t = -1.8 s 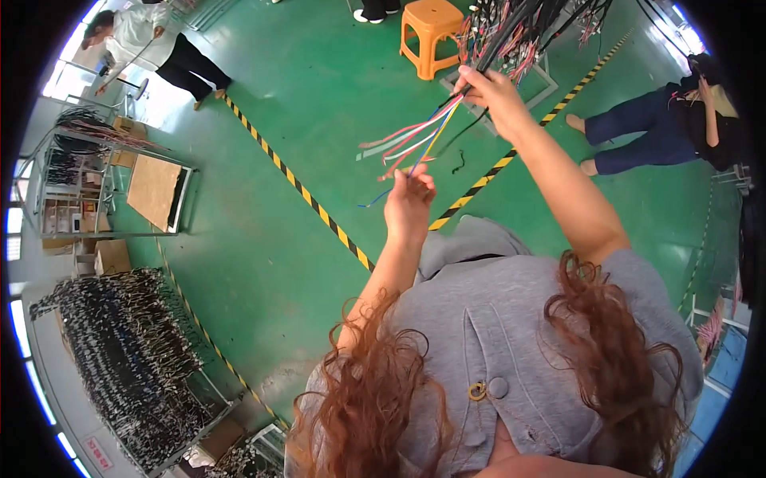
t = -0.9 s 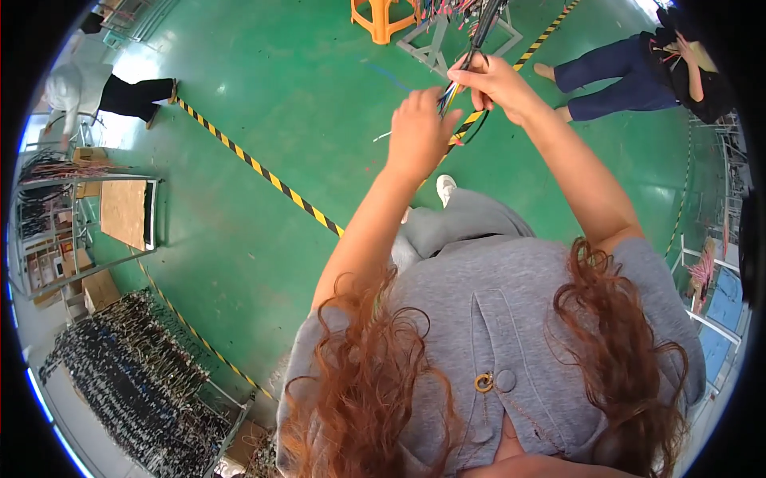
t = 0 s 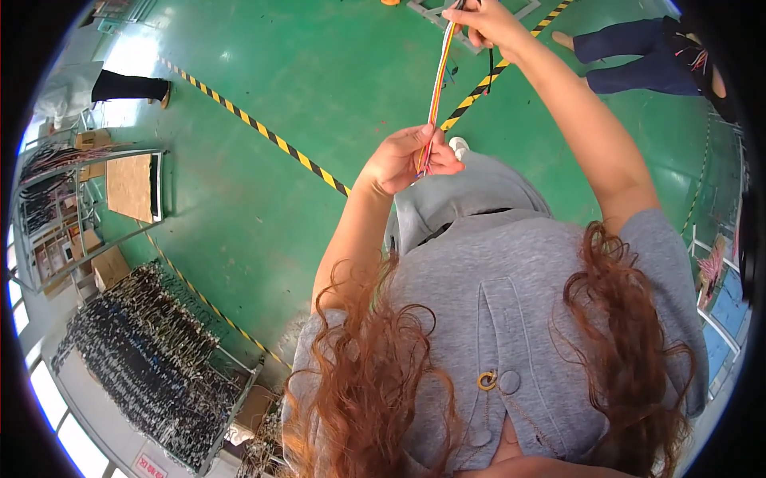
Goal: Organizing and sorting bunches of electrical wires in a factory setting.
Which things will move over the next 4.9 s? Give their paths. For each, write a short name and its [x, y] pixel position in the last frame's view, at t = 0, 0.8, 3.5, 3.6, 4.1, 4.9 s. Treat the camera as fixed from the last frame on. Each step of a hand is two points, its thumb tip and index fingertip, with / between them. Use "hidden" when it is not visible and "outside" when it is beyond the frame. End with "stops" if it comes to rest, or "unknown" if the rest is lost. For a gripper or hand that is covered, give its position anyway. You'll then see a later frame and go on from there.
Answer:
black cable with colored wire ends: [451, 26] [485, 45] [504, 30] [508, 39] [549, 57] outside
left hand: [426, 124]/[440, 143] [453, 139]/[467, 153] [456, 170]/[451, 162] [467, 86]/[477, 110] [518, 124]/[500, 134] [578, 341]/[545, 302]
right hand: [448, 13]/[454, 21] [465, 106]/[466, 106] [475, 101]/[473, 122] [472, 124]/[477, 138] outside unknown

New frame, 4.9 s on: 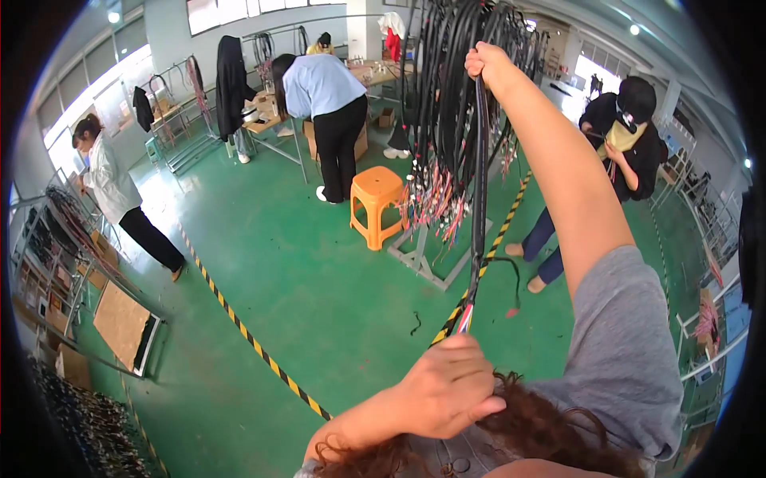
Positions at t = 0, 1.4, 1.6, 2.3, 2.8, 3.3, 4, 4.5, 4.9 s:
black cable with colored wire ends: [479, 227] [453, 254] [470, 261] [473, 202] [485, 195] [497, 285] [459, 289] [487, 266] [454, 205]
left hand: [501, 403]/[474, 393] [451, 330]/[443, 335] [449, 392]/[435, 379] [460, 437]/[415, 441] [475, 387]/[448, 380] [551, 358]/[494, 402] [496, 337]/[483, 351] [527, 306]/[496, 328] [362, 277]/[395, 308]
right hand: [472, 43]/[470, 52] [458, 186]/[448, 210] [477, 171]/[467, 202] [447, 339]/[435, 325] [469, 292]/[471, 279] [515, 266]/[530, 235] [486, 265]/[494, 238] [527, 263]/[512, 228] [442, 295]/[442, 269]

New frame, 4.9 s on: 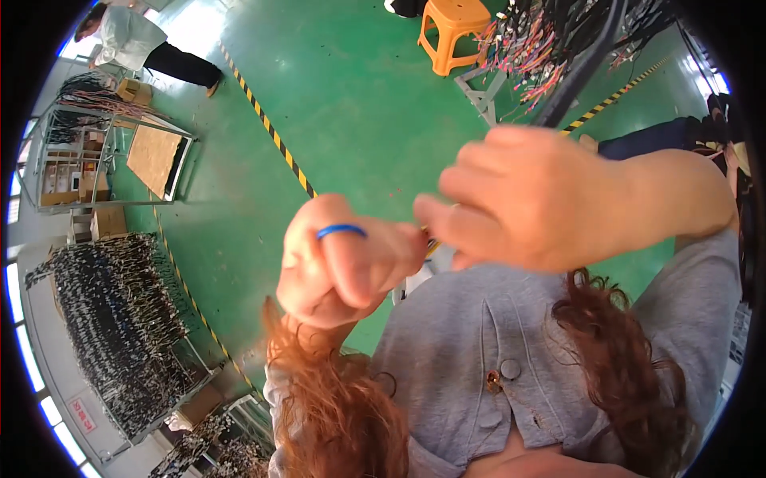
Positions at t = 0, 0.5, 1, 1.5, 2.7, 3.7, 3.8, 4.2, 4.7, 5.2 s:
black cable with colored wire ends: [553, 114] [486, 229] [535, 150] [544, 189] [461, 110] [505, 112] [503, 111] [504, 110] [504, 115] [509, 115]
left hand: [272, 250]/[339, 294] [333, 216]/[379, 245] [425, 122]/[447, 150] [501, 118]/[503, 163] [374, 236]/[388, 241] [388, 240]/[399, 237] [395, 237]/[405, 232] [402, 229]/[408, 222] [385, 235]/[388, 239] [323, 244]/[319, 228]
right hand: [464, 239]/[482, 204] [503, 245]/[513, 222] [479, 198]/[473, 195] [503, 275]/[523, 270] [432, 106]/[433, 139] [449, 119]/[455, 150] [447, 121]/[454, 152] [445, 119]/[455, 151] [449, 117]/[460, 149] [460, 114]/[472, 147]

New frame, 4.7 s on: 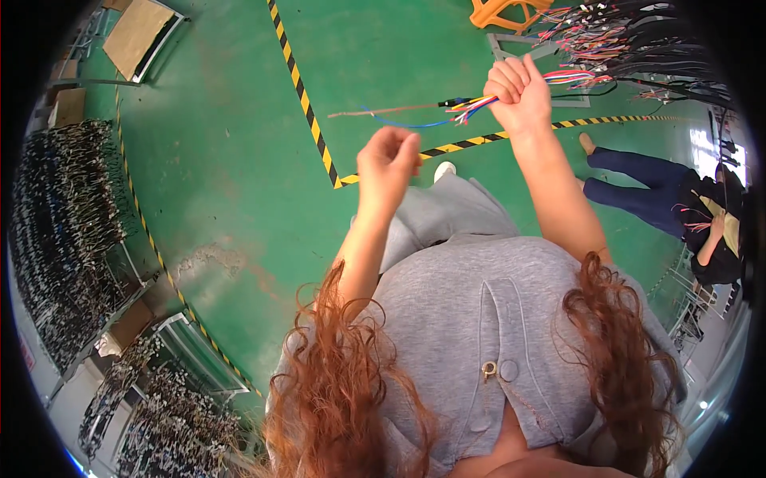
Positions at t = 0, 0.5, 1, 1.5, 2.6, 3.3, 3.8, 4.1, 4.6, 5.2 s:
black cable with colored wire ends: [580, 76] [582, 80] [578, 86] [579, 85] [579, 88] [604, 159] [604, 81] [604, 72] hidden hidden
left hand: [413, 137]/[413, 143] [327, 131]/[328, 111] [379, 124]/[391, 114] [434, 142]/[437, 145] [547, 105]/[543, 77] [575, 176]/[573, 157] [634, 14]/outside unknown
right hand: [523, 52]/[527, 84] [532, 55]/[536, 87] [530, 63]/[536, 94] [528, 63]/[530, 93] [460, 113]/[458, 130] [522, 153]/[513, 164] [581, 120]/[579, 130] [589, 96]/[590, 103] [618, 56]/[630, 54] [609, 3]/outside

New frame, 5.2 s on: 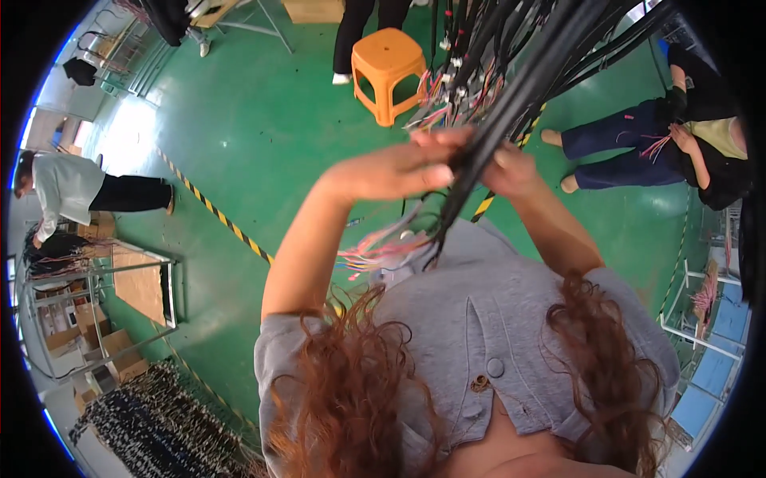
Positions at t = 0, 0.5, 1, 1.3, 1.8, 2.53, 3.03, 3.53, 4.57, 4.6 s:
bunch of black cables with colored wire ends: [488, 137] [518, 129] [507, 136] [499, 145] [493, 134] [482, 130] [485, 122] [483, 111] [476, 126] [475, 125]
left hand: [449, 184]/[459, 157] [413, 162]/[407, 169] [460, 206]/[462, 195] [446, 192]/[463, 193] [450, 192]/[459, 183] [317, 245]/[319, 228] [288, 259]/[302, 237] [429, 188]/[426, 179] [367, 236]/[390, 229] [363, 238]/[385, 230]
right hand: [494, 158]/[437, 137] [507, 140]/[501, 137] [507, 153]/[499, 148] [497, 163]/[487, 164] [489, 150]/[484, 146] [493, 123]/[491, 119] [493, 111]/[495, 111] [482, 110]/[479, 109] [490, 109]/[487, 107] [490, 109]/[487, 107]

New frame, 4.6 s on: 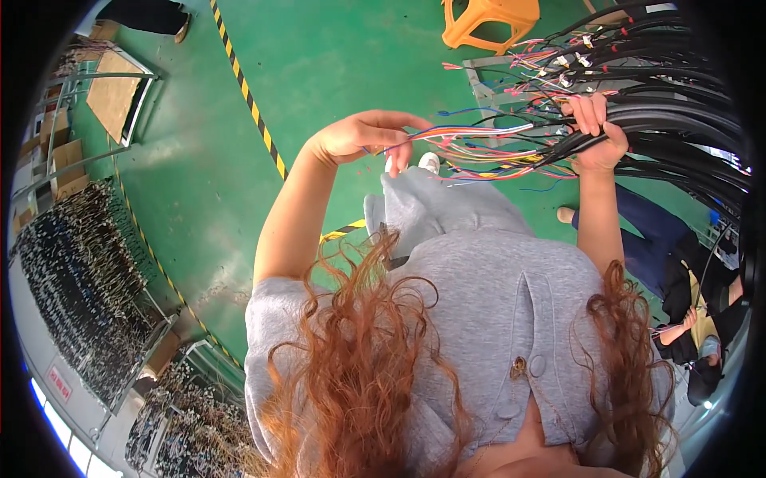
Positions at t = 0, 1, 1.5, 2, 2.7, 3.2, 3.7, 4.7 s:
bunch of black cables with colored wire ends: [596, 129] [598, 122] [600, 123] [595, 114] [599, 118] [599, 117] [596, 119] [598, 106]
left hand: [412, 135]/[434, 141] [376, 111]/[387, 106] [511, 159]/[515, 148] [436, 147]/[436, 159] [379, 142]/[405, 141] [481, 154]/[486, 140] [496, 147]/[494, 139] [447, 175]/[440, 184]
right hand: [611, 128]/[604, 121] [609, 125]/[602, 119] [612, 130]/[604, 122] [604, 105]/[600, 106] [612, 112]/[608, 109] [612, 109]/[607, 106] [608, 103]/[603, 103] [613, 89]/[610, 90]

